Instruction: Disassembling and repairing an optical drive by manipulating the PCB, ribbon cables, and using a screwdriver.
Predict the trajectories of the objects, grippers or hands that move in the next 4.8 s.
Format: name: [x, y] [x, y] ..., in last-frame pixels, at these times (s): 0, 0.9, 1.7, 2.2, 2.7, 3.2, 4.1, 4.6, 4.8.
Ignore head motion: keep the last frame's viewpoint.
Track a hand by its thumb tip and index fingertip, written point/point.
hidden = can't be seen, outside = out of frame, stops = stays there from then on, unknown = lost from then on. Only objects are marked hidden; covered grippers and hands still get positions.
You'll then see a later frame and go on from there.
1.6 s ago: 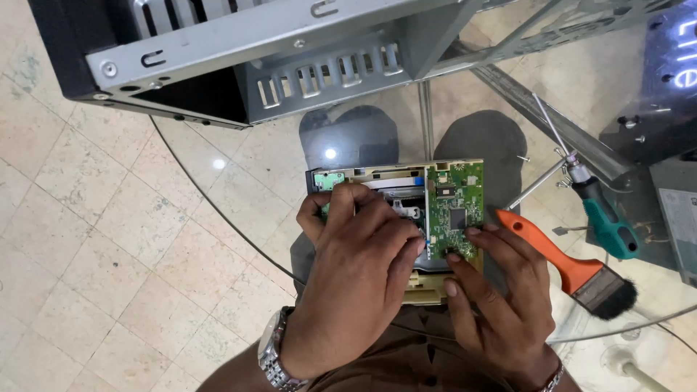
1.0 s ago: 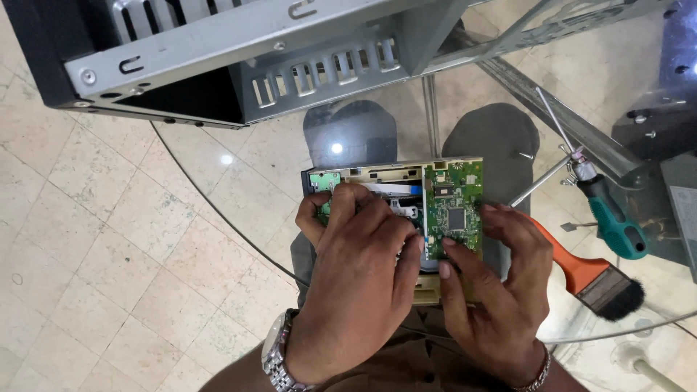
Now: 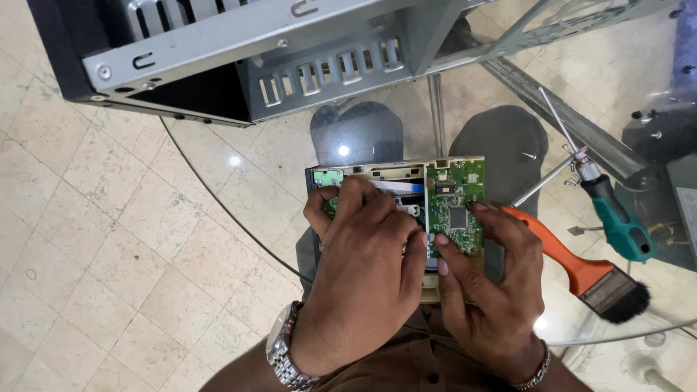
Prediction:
long white ribbon cable with blue tip: [392, 186] [392, 186] [392, 186] [392, 186] [392, 186] [392, 186] [392, 186] [402, 190] [406, 191]
left hand: [424, 235]/[409, 253] [423, 239]/[411, 255] [426, 237]/[416, 253] [423, 237]/[419, 251] [425, 235]/[418, 250] [426, 239]/[414, 253] [402, 207]/[406, 195] [393, 190]/[394, 187] [385, 184]/[385, 192]

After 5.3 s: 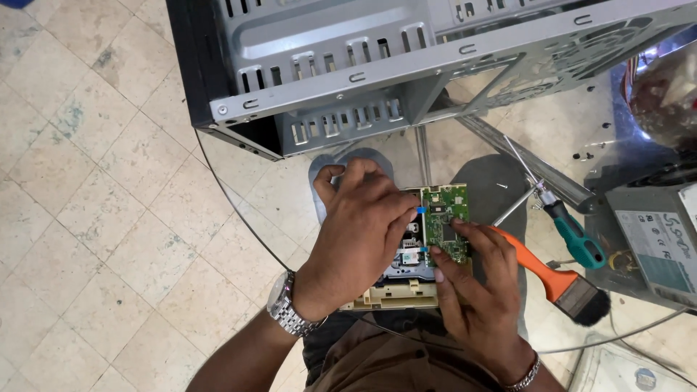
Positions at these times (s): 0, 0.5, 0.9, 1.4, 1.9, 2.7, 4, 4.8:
long white ribbon cable with blue tip: [416, 210] [423, 206] [415, 211] [418, 207] [419, 206] [420, 213] [433, 209] hidden
left hand: [419, 214]/[420, 210] [418, 207]/[419, 207] [412, 206]/[409, 211] [412, 202]/[407, 207] [412, 199]/[407, 204] [414, 205]/[408, 212] [424, 215]/[417, 207] [432, 220]/[425, 209]
right hand: [441, 267]/[432, 250] [443, 269]/[431, 249] [469, 256]/[465, 233] [447, 212]/[443, 188] [450, 211]/[441, 194] [442, 213]/[432, 201] [443, 214]/[438, 200] [446, 215]/[440, 203]

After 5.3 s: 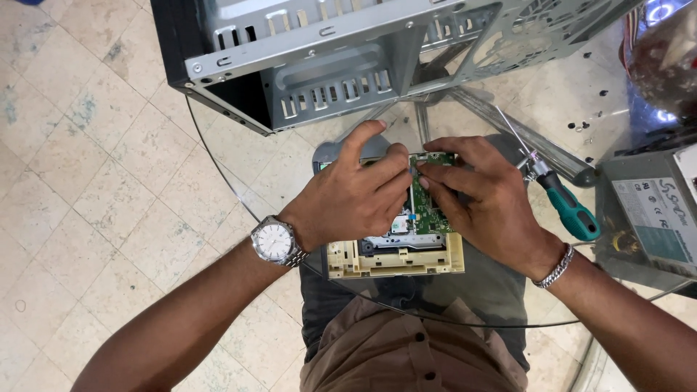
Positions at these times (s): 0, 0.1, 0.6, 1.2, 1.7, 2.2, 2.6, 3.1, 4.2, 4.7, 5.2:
left hand: [410, 181]/[403, 176] [411, 181]/[402, 176] [416, 179]/[400, 184] [396, 172]/[391, 171] [400, 172]/[394, 170] [404, 171]/[401, 176] [401, 167]/[398, 186] [401, 165]/[393, 188] [400, 174]/[393, 179] [394, 183]/[387, 177] [398, 175]/[389, 170]
right hand: [427, 182]/[420, 170] [426, 182]/[420, 170] [426, 180]/[421, 172] [431, 182]/[436, 139] [430, 181]/[426, 153] [429, 185]/[423, 150] [429, 186]/[423, 150] [427, 189]/[423, 150] [427, 190]/[419, 153] [428, 191]/[421, 151] [427, 192]/[418, 145]

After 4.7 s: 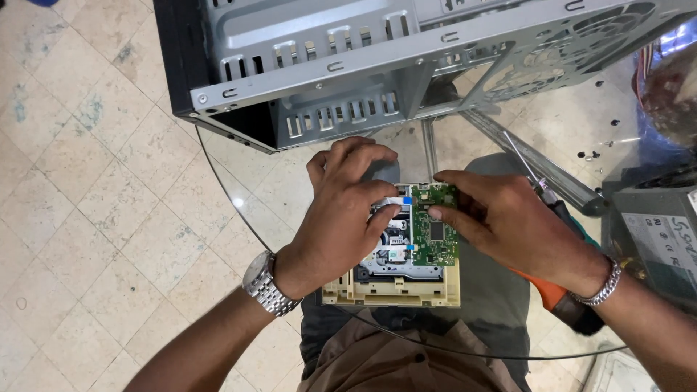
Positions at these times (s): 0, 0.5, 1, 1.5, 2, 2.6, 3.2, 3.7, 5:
opened beige optical drive: [390, 244] [390, 244] [390, 244] [390, 244] [390, 244] [390, 244] [387, 247] [399, 240] [406, 239]
green circuit board: [436, 225] [437, 225] [437, 224] [438, 224] [438, 223] [437, 223] [439, 221] [439, 221] [444, 207]
long white ribbon cable with blue tip: [394, 201] [400, 200] [403, 200] [401, 196] [405, 196] [401, 201] [381, 200] [381, 200] [421, 188]
left hand: [402, 210]/[395, 204] [407, 204]/[397, 197] [406, 206]/[399, 199] [406, 198]/[399, 196] [407, 202]/[405, 200] [407, 220]/[394, 197] [351, 325]/[322, 195] [372, 302]/[331, 185] [418, 186]/[393, 200]
right hand: [436, 219]/[430, 177] [435, 220]/[427, 171] [434, 219]/[424, 171] [436, 217]/[426, 173] [436, 216]/[426, 174] [446, 215]/[438, 168] [547, 296]/[557, 265] [539, 250]/[529, 234] [440, 196]/[433, 182]

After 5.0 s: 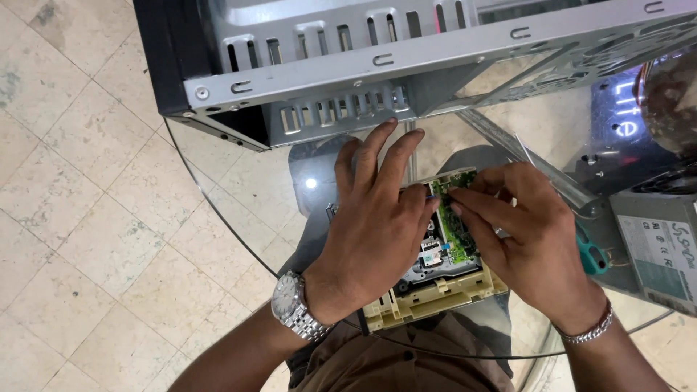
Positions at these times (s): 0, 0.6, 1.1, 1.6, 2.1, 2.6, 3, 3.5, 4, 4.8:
green circuit board: [460, 216] [462, 216] [462, 216] [463, 218] [464, 218] [469, 218] [471, 193] stops
long white ribbon cable with blue tip: [429, 193] [429, 191] [427, 192] [425, 200] [423, 198] [412, 196] [423, 221] [424, 219] [433, 222] [432, 228]
left hand: [440, 197]/[409, 211] [436, 191]/[414, 213] [432, 188]/[413, 218] [427, 193]/[413, 220] [439, 196]/[420, 206] [436, 204]/[425, 211] [439, 224]/[434, 221] [446, 233]/[441, 214] [441, 226]/[436, 218] [440, 235]/[430, 231]
right hand: [461, 207]/[455, 192] [461, 207]/[456, 188] [460, 206]/[456, 193] [460, 204]/[457, 195] [461, 205]/[456, 194] [465, 205]/[458, 192] [446, 240]/[445, 218] [449, 228]/[450, 227] [448, 229]/[453, 220] [448, 234]/[450, 228]

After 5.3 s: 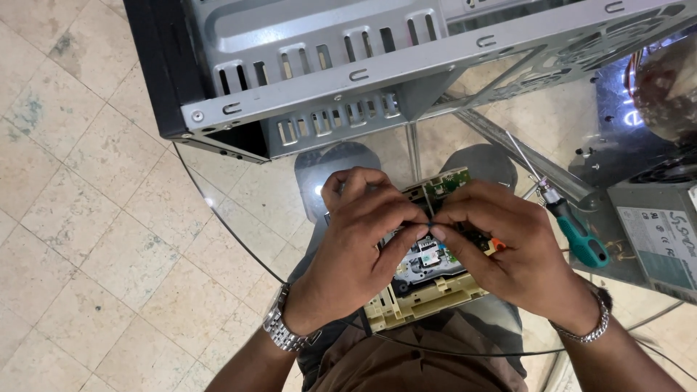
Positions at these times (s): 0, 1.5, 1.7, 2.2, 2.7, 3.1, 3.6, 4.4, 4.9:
green circuit board: [451, 191] [451, 191] [451, 191] [451, 191] [451, 191] [451, 191] [451, 191] [451, 191] [473, 227]
long white ribbon cable with blue tip: [427, 226] [432, 224] [431, 223] [427, 224] [430, 223] [432, 223] [428, 226] [422, 211] [420, 209]
left hand: [429, 229]/[421, 224] [433, 227]/[427, 228] [432, 228]/[425, 228] [429, 231]/[424, 231] [433, 230]/[423, 227] [433, 228]/[427, 226] [431, 231]/[429, 223] [423, 213]/[420, 220] [423, 208]/[421, 206]
right hand: [434, 234]/[435, 222] [442, 221]/[442, 223] [440, 223]/[440, 221] [433, 231]/[435, 226] [439, 229]/[439, 219] [440, 228]/[440, 225] [442, 230]/[445, 226] [471, 218]/[468, 210] [474, 204]/[470, 184]

